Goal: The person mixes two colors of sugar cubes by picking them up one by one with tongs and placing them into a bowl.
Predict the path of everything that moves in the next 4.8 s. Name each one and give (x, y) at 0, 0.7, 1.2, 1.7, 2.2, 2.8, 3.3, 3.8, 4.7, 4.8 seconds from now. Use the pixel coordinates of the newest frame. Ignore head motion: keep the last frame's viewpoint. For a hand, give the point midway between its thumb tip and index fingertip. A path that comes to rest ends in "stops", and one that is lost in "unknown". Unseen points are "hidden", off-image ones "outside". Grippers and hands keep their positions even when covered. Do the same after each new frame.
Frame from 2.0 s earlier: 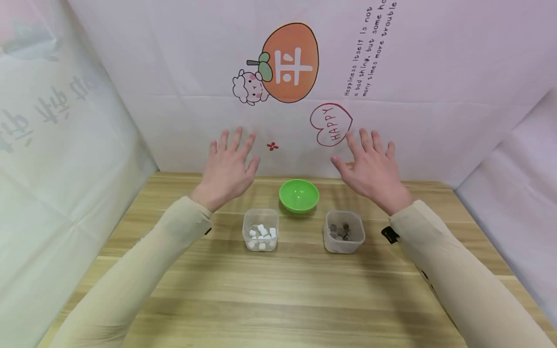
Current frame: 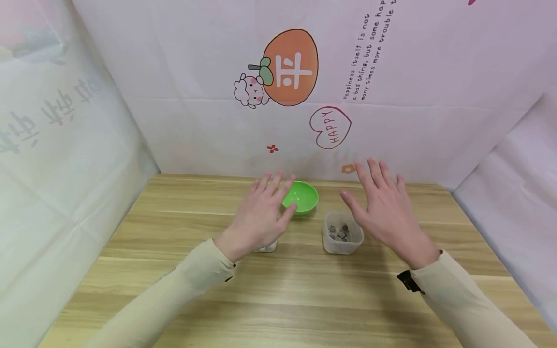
left hand: (300, 191) (313, 204) (322, 213) (326, 222) (331, 225) (333, 227) (336, 227) (337, 227) (341, 232) (341, 232)
right hand: (355, 178) (367, 193) (383, 204) (393, 213) (399, 222) (407, 235) (419, 250) (431, 280) unknown

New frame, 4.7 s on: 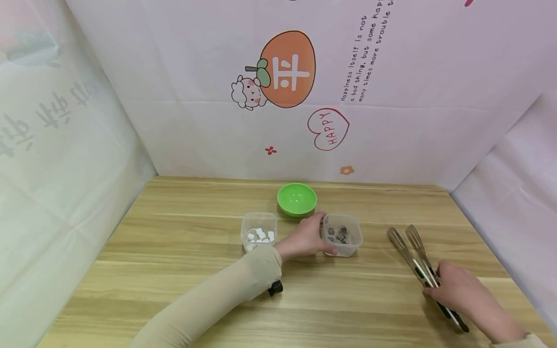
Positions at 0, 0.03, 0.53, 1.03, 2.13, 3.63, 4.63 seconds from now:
metal tongs with dark grips: (426, 274) (425, 273) (424, 273) (425, 269) (450, 240) (447, 231) (446, 226)

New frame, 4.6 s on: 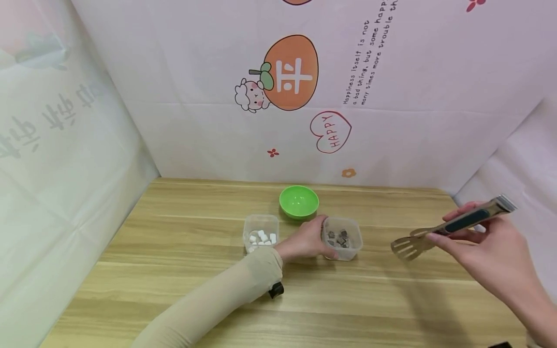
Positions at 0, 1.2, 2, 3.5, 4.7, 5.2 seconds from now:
metal tongs with dark grips: (450, 227) (437, 217) (435, 217) (421, 212) (387, 206) (378, 209)
right hand: (447, 227) (433, 214) (425, 216) (419, 209) (388, 203) (380, 207)

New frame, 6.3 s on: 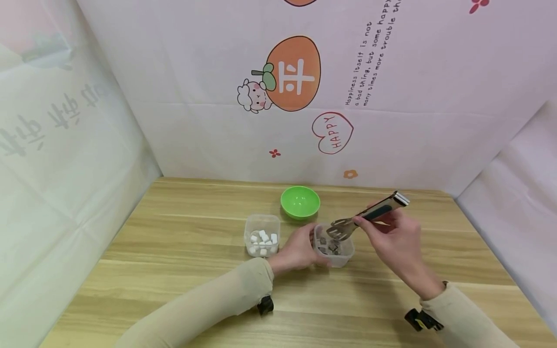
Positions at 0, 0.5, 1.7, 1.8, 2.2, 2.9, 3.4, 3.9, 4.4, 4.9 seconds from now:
metal tongs with dark grips: (366, 217) (358, 221) (349, 223) (348, 223) (346, 223) (346, 219) (340, 218) stops
right hand: (367, 215) (359, 220) (347, 227) (346, 228) (345, 229) (346, 223) (339, 222) stops

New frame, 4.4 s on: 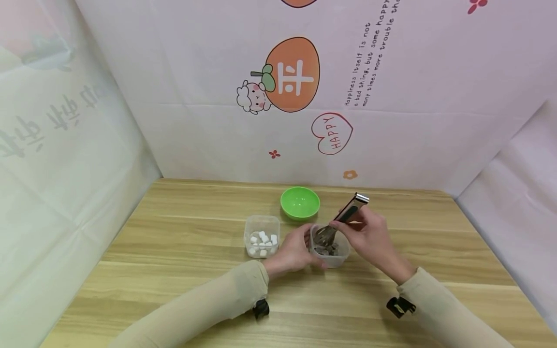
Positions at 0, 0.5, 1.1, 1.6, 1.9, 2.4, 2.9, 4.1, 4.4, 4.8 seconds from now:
metal tongs with dark grips: (341, 218) (341, 218) (342, 219) (345, 218) (345, 217) (345, 215) (348, 215) (360, 193) (347, 179) (333, 174)
brown sugar cube: hidden hidden hidden hidden hidden hidden hidden (324, 223) (315, 208) (307, 204)
right hand: (341, 221) (341, 221) (343, 221) (345, 219) (346, 219) (345, 217) (351, 215) (361, 188) (349, 172) (335, 165)

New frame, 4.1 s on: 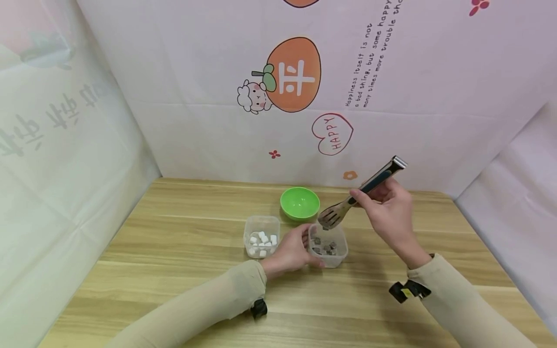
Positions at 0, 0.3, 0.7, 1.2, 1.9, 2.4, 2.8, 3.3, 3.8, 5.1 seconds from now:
metal tongs with dark grips: (360, 193) (348, 179) (333, 175) (325, 177) (331, 174) (346, 182) (348, 197) (347, 207) (345, 216) (349, 212)
brown sugar cube: (325, 223) (315, 209) (307, 204) (304, 206) (296, 208) stops
right hand: (362, 189) (350, 173) (336, 166) (328, 171) (335, 165) (348, 176) (351, 189) (352, 205) (347, 217) (352, 208)

